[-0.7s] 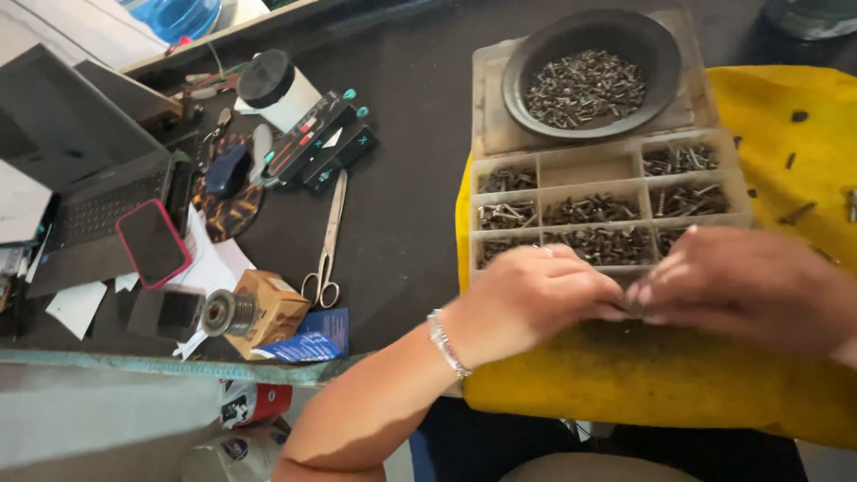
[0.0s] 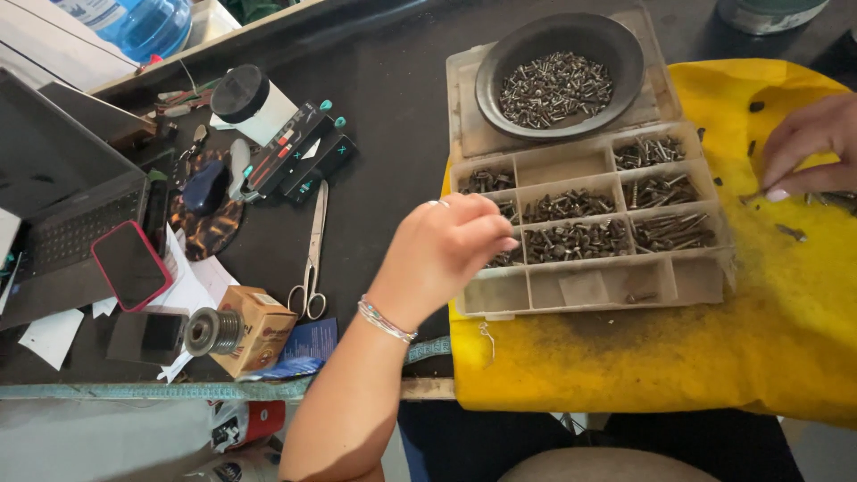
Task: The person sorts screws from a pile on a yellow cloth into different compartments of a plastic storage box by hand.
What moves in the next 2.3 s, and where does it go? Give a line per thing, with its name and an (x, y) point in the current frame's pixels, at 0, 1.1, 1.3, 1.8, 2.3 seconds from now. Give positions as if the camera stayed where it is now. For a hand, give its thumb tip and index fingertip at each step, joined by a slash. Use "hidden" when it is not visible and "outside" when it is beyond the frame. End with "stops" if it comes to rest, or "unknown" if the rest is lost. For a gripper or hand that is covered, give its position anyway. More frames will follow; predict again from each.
dark metal screw: (791, 232) (776, 220) (776, 228) (654, 206) hidden
left hand: (513, 238)/(498, 239) (503, 254)/(488, 241) (500, 252)/(488, 240) (513, 253)/(503, 244) (511, 251)/(509, 236)
right hand: (764, 194)/(763, 190) (783, 237)/(776, 216) (778, 244)/(780, 225) (651, 223)/(640, 208) (766, 151)/(760, 127)

